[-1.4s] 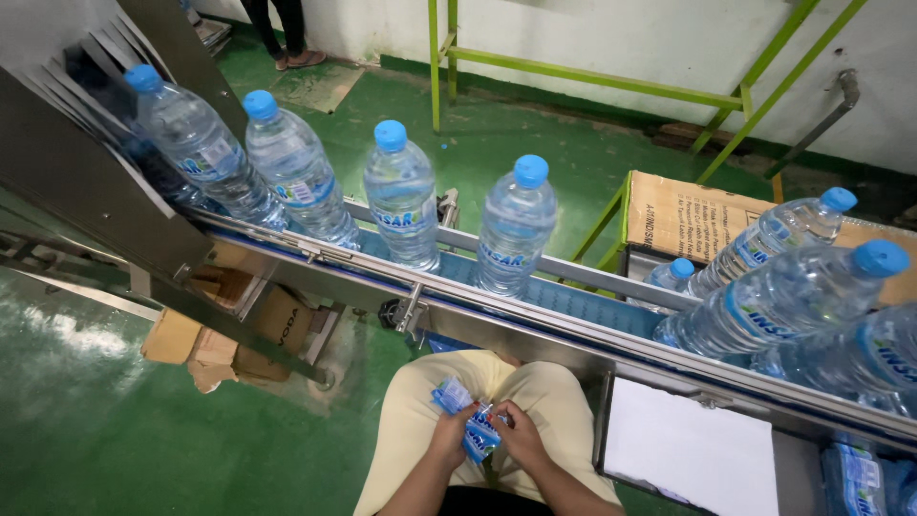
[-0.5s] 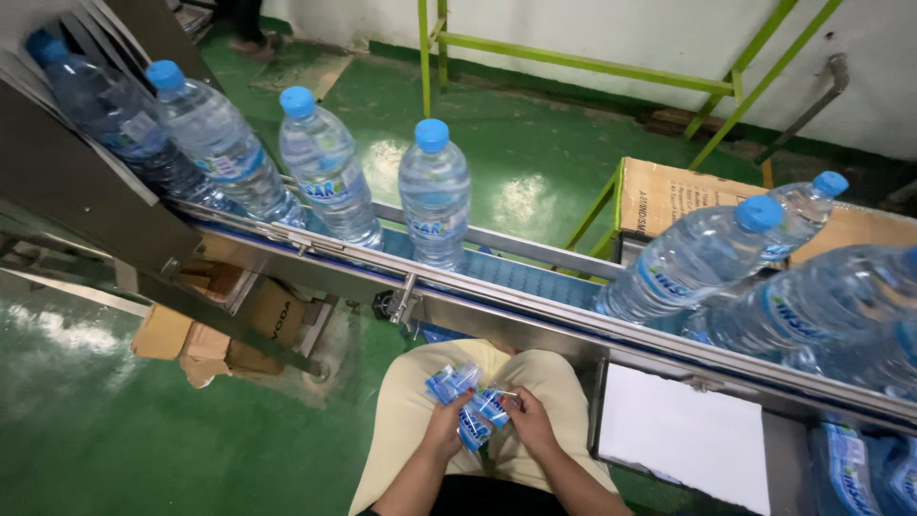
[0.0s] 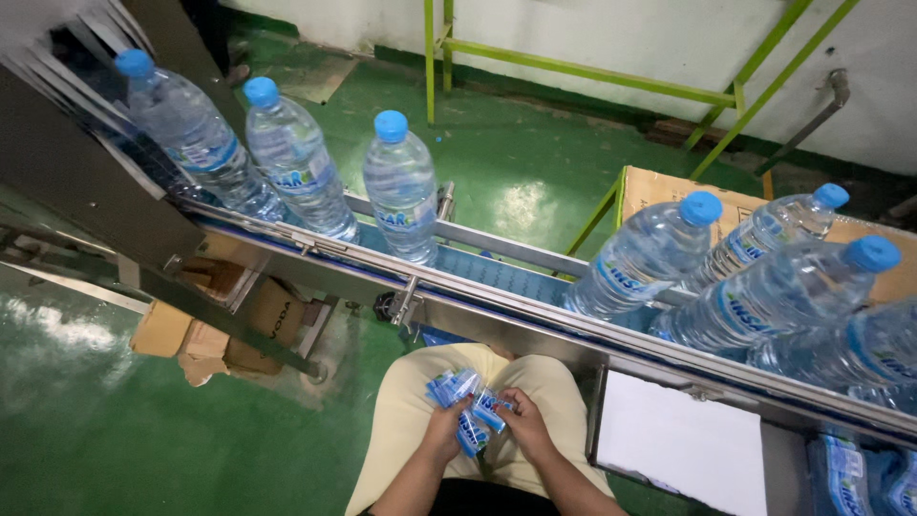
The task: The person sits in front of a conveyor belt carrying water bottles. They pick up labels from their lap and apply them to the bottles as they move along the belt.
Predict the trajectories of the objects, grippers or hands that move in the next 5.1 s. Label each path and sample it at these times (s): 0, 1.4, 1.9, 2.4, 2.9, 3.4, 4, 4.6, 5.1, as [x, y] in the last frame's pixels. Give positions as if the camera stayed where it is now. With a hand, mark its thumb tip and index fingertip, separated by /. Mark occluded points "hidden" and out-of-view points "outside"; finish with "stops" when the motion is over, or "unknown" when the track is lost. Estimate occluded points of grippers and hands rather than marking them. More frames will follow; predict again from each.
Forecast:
blue label sleeve: [489, 407] outside outside outside [913, 327] [826, 312] stops
right hand: [494, 404]/[497, 396] outside outside outside [878, 327]/outside [489, 414]/[497, 382] [481, 413]/[483, 401] stops

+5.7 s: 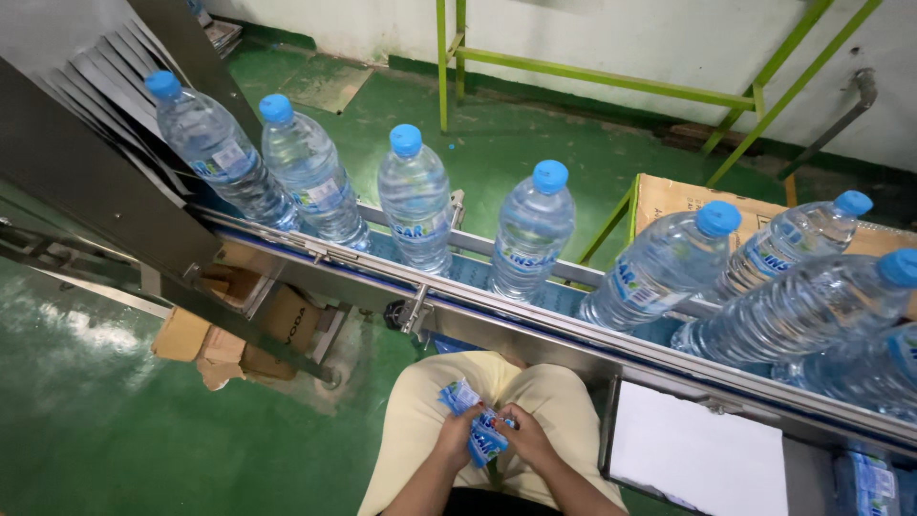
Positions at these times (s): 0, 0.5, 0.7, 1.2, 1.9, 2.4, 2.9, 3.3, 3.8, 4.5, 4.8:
blue label sleeve: hidden hidden hidden hidden [885, 381] [552, 220] [477, 234] [462, 244] [445, 213] stops
blue label sleeve: hidden hidden hidden hidden hidden hidden hidden hidden hidden [718, 319] [694, 203]
left hand: [483, 407]/[483, 403] [483, 407]/[484, 403] [483, 407]/[483, 404] [482, 406]/[483, 403] [483, 406]/[485, 403] [481, 402]/[483, 404] [486, 403]/[487, 402] [486, 412]/[486, 399] [488, 398]/[482, 391] [502, 404]/[499, 396] [498, 402]/[495, 396]
right hand: [492, 418]/[497, 421] [493, 418]/[498, 422] [492, 420]/[495, 419] [491, 419]/[497, 422] [913, 421]/[916, 420] [590, 225]/[615, 224] [517, 231]/[579, 163] [488, 245]/[565, 189] [485, 427]/[501, 390] [711, 363]/[708, 364] [650, 251]/[674, 260]

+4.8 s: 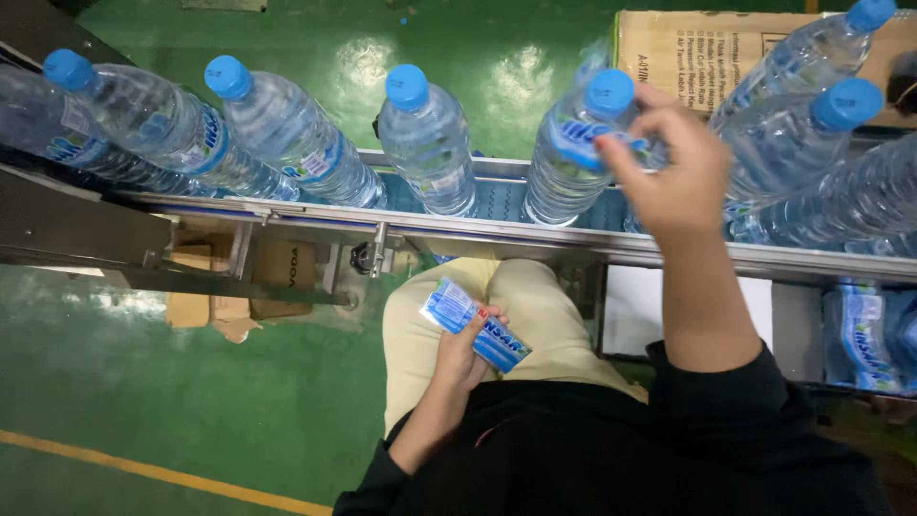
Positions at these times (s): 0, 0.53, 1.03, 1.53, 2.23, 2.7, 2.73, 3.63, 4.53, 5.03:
stack of blue labels: [476, 325] [468, 328] [466, 323] [498, 325] [488, 330] [484, 330] [485, 332] [476, 336] [476, 323] [482, 327]
blue label sleeve: [590, 132] [469, 171] [63, 195] stops
blue label sleeve: hidden hidden hidden [519, 327] [674, 163] [490, 158] [460, 161] [357, 227] [75, 199] [75, 199]
left hand: [484, 314]/[481, 308] [478, 318]/[478, 310] [478, 311]/[478, 305] [504, 311]/[503, 306] [494, 310]/[494, 307] [493, 312]/[491, 309] [493, 313]/[491, 309] [484, 320]/[482, 314] [491, 307]/[488, 303] [494, 309]/[490, 303]
right hand: [606, 138]/[634, 144] [492, 173]/[598, 89] [476, 229]/[546, 141] [545, 311]/[544, 310] [694, 132]/[736, 118] [671, 118]/[692, 98] [677, 116]/[697, 98] [495, 168]/[594, 68] [502, 337]/[513, 327] [730, 252]/[713, 254]

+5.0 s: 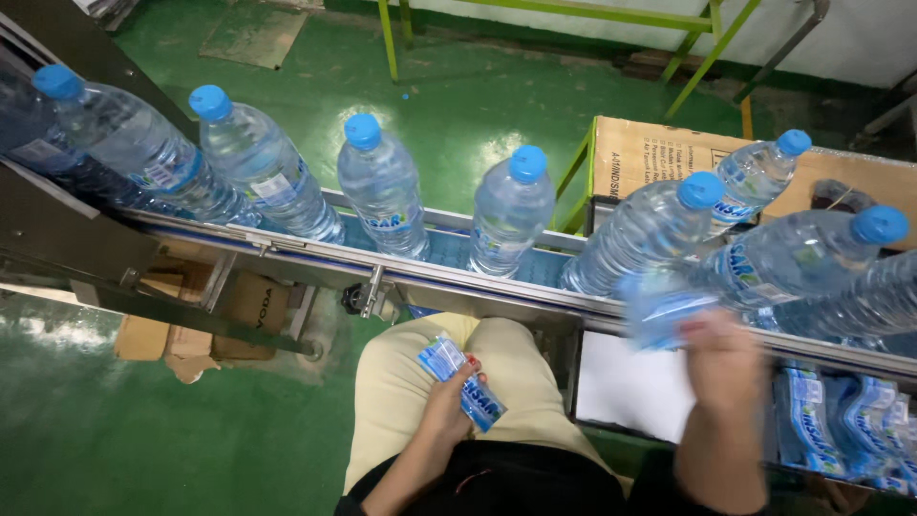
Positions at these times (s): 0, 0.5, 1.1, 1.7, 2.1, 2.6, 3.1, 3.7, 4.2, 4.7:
blue label sleeve: [666, 308] [608, 240] [525, 253] [328, 200] stops
blue label sleeve: hidden hidden hidden hidden [529, 367] [828, 211] [619, 246] [205, 190] stops
left hand: [475, 364]/[471, 358] [458, 368]/[456, 359] [464, 372]/[464, 361] [479, 370]/[474, 366] [483, 373]/[478, 367] [470, 370]/[462, 363] [472, 373]/[463, 367] [472, 376]/[471, 368] [487, 381]/[485, 375] [461, 367]/[460, 364]
right hand: [695, 326]/[680, 327] [615, 221]/[679, 169] [526, 253]/[617, 181] [484, 399]/[496, 393] [570, 357]/[561, 356] [844, 224]/[833, 229] [610, 242]/[714, 192] [566, 269]/[659, 208] [510, 397]/[513, 399] [916, 333]/[912, 336]

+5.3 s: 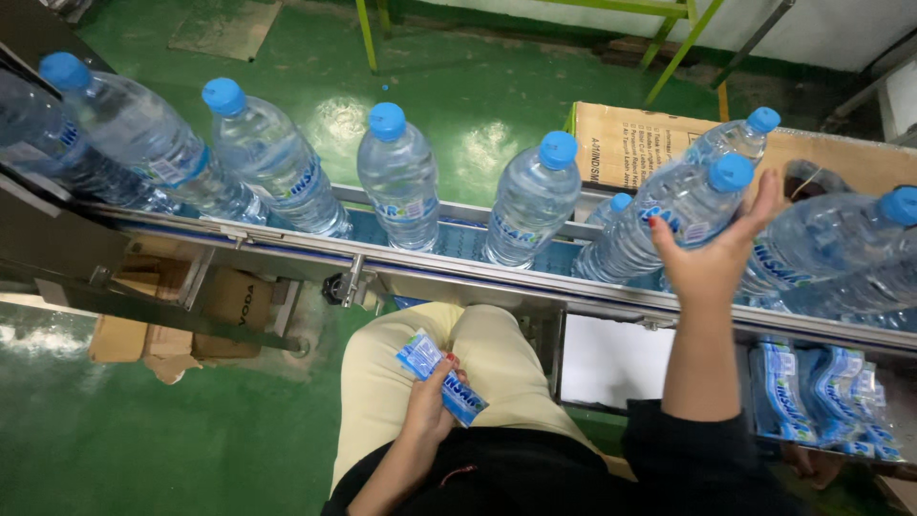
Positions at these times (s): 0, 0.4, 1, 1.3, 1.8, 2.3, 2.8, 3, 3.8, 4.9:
blue label sleeve: [676, 218] [617, 223] [185, 180] stops
blue label sleeve: hidden hidden hidden hidden [531, 343] [546, 328] [617, 251] [612, 237] [172, 201] [172, 201]
left hand: [452, 360]/[448, 358] [452, 361]/[449, 358] [455, 364]/[456, 350] stops
right hand: [657, 218]/[774, 172] [620, 220]/[739, 185] [570, 246]/[664, 196] [475, 389]/[488, 357] [573, 333]/[566, 335] unknown

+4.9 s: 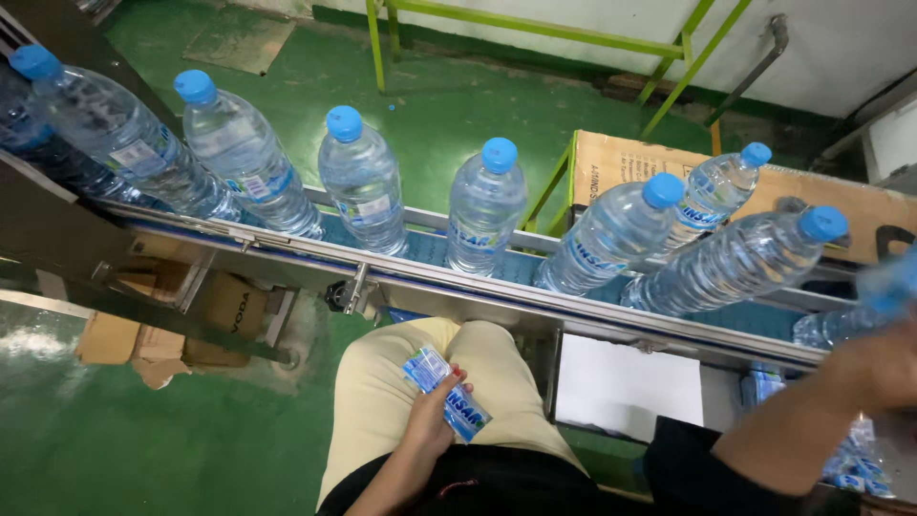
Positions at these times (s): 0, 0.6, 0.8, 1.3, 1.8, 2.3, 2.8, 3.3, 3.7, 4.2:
stack of blue labels: [446, 393] [446, 397] [448, 398] [445, 398] [412, 393] [417, 394] stops
blue label sleeve: [888, 284] [704, 250] [682, 244] [613, 256] [553, 251] stops
blue label sleeve: hidden hidden hidden hidden hidden hidden [444, 393] [514, 361] [795, 199] [659, 223]
left hand: [459, 375]/[456, 368] [458, 380]/[456, 372] [458, 381]/[457, 373] [456, 380]/[456, 373] [425, 382]/[423, 373] [428, 375]/[424, 374] [433, 380]/[429, 376] stops
right hand: [908, 283]/[904, 289] [685, 253]/[813, 229] [674, 240]/[809, 222] [613, 275]/[713, 208] [505, 370]/[507, 347] [435, 416]/[441, 403] [447, 390]/[449, 381] [543, 357]/[535, 355] [797, 219]/[799, 226] [634, 242]/[743, 189]

